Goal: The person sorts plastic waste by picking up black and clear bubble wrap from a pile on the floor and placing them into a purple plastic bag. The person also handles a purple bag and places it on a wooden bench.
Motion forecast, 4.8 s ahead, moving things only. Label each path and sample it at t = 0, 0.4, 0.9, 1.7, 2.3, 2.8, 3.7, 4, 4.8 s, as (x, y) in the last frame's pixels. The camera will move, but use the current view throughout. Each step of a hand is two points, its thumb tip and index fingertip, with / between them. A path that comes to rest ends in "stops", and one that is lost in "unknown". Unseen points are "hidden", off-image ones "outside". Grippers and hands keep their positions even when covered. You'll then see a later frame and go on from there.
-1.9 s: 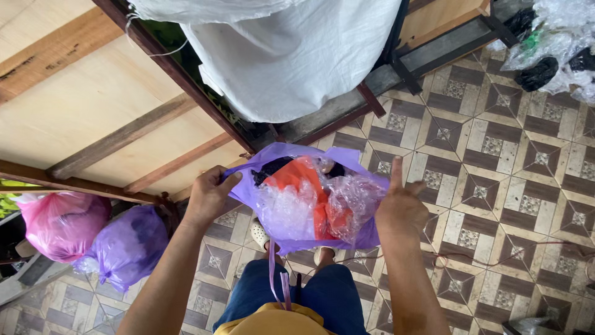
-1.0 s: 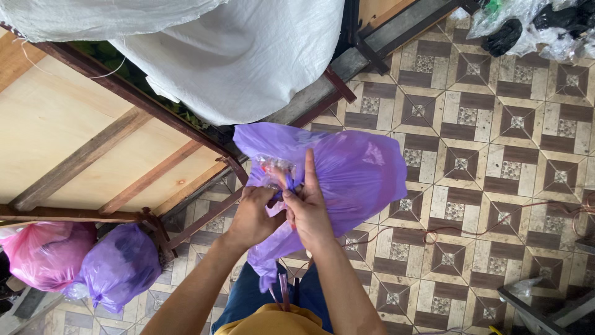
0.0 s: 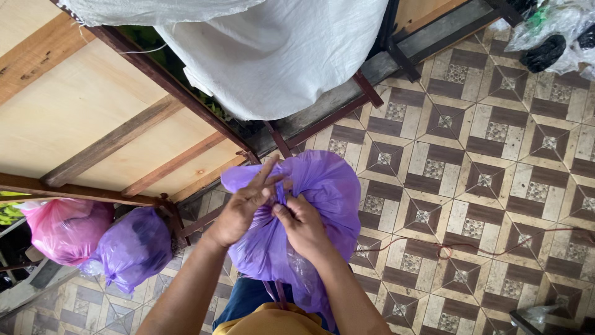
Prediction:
filled purple plastic bag: (297, 214) (320, 180) (340, 185) (314, 177) (334, 193) (308, 183) (288, 195) (295, 211) (318, 183)
left hand: (265, 192)/(272, 165) (285, 206)/(293, 190) (290, 209)/(307, 192) (298, 207)/(302, 201) (278, 200)/(278, 207) (247, 184)/(251, 175) (287, 200)/(295, 192) (296, 183)/(289, 172) (293, 211)/(298, 190)
right hand: (278, 207)/(278, 208) (297, 206)/(299, 201) (303, 223)/(311, 223) (317, 193)/(316, 184) (313, 183)/(309, 158) (386, 194)/(375, 161) (313, 185)/(330, 151) (282, 209)/(277, 198) (300, 212)/(305, 201)

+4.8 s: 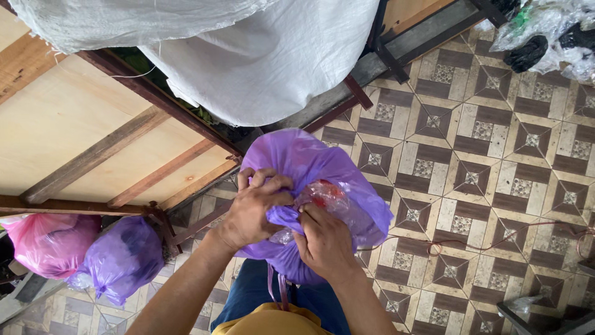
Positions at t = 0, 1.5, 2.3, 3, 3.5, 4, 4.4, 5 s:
filled purple plastic bag: (311, 197) (310, 180) (287, 177) (270, 191) (271, 184) (283, 178) (285, 194) (269, 194)
left hand: (287, 225)/(292, 205) (276, 206)/(272, 190) (253, 223)/(252, 209) (235, 186)/(224, 195) (245, 237)/(255, 185) (240, 194)/(243, 184) (270, 205)/(270, 195) (255, 214)/(257, 196)
right hand: (294, 228)/(298, 216) (288, 206)/(285, 211) (284, 205)/(275, 186) (300, 193)/(304, 180) (282, 198)/(275, 199) (285, 201)/(289, 200) (279, 199)/(284, 202) (267, 207)/(266, 207)

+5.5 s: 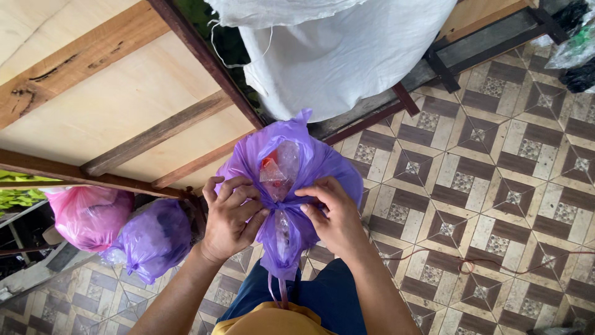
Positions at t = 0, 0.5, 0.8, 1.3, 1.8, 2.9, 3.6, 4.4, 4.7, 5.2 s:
filled purple plastic bag: (288, 186) (242, 189) (210, 223) (143, 255) (94, 220) (94, 220) (94, 220) hidden hidden hidden
left hand: (269, 212)/(262, 207) (212, 229)/(210, 232) (171, 279)/(173, 279) outside outside/(49, 334) (212, 293)/(213, 283) (359, 229)/(370, 223) (493, 125)/(507, 120) outside outside
right hand: (301, 207)/(299, 193) (295, 203)/(310, 180) (238, 255)/(252, 210) (152, 309)/(139, 261) (142, 314)/(121, 289) (264, 292)/(282, 261) (416, 259)/(457, 237) (566, 193)/outside outside outside

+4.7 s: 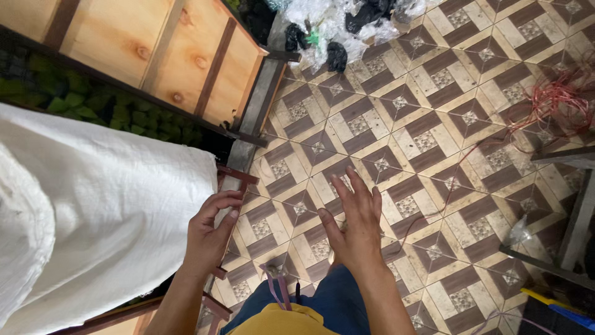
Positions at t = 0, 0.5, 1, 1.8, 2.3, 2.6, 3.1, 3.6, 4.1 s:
left hand: (237, 211)/(240, 202) (298, 154)/(301, 144) (356, 80)/(363, 69) (569, 73)/(584, 66) outside outside outside outside outside
right hand: (320, 211)/(334, 178) (408, 158)/(425, 127) (443, 85)/(468, 51) outside outside outside outside outside outside

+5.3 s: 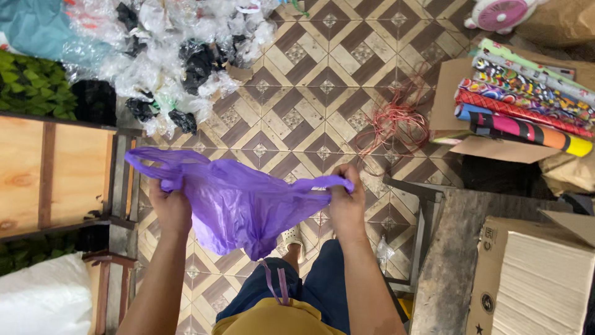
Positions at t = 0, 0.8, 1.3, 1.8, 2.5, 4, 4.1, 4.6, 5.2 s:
empty purple plastic bag: (242, 203) (82, 197) (231, 210) outside outside outside outside outside outside
left hand: (185, 180)/(174, 165) outside (188, 231)/(196, 232) (54, 285)/(62, 291) outside outside outside outside outside
right hand: (332, 177)/(331, 173) (280, 105)/(285, 99) (280, 157)/(278, 161) (157, 177)/(162, 173) (61, 215)/(49, 201) outside outside outside outside

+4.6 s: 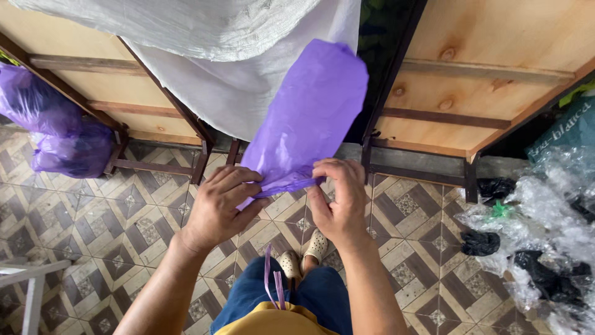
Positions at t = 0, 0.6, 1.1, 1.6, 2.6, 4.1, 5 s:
empty purple plastic bag: (305, 119) (229, 146) (149, 176) (38, 81) outside (9, 50) (9, 50)
left hand: (269, 202)/(262, 191) (180, 156)/(165, 152) (79, 117)/(62, 113) (8, 47)/outside outside (37, 110)/(32, 98) (96, 159)/(98, 151)
right hand: (310, 182)/(316, 171) (226, 130)/(225, 121) (108, 87)/(106, 74) (45, 15)/outside outside (93, 121)/(101, 95) (125, 188)/(146, 175)

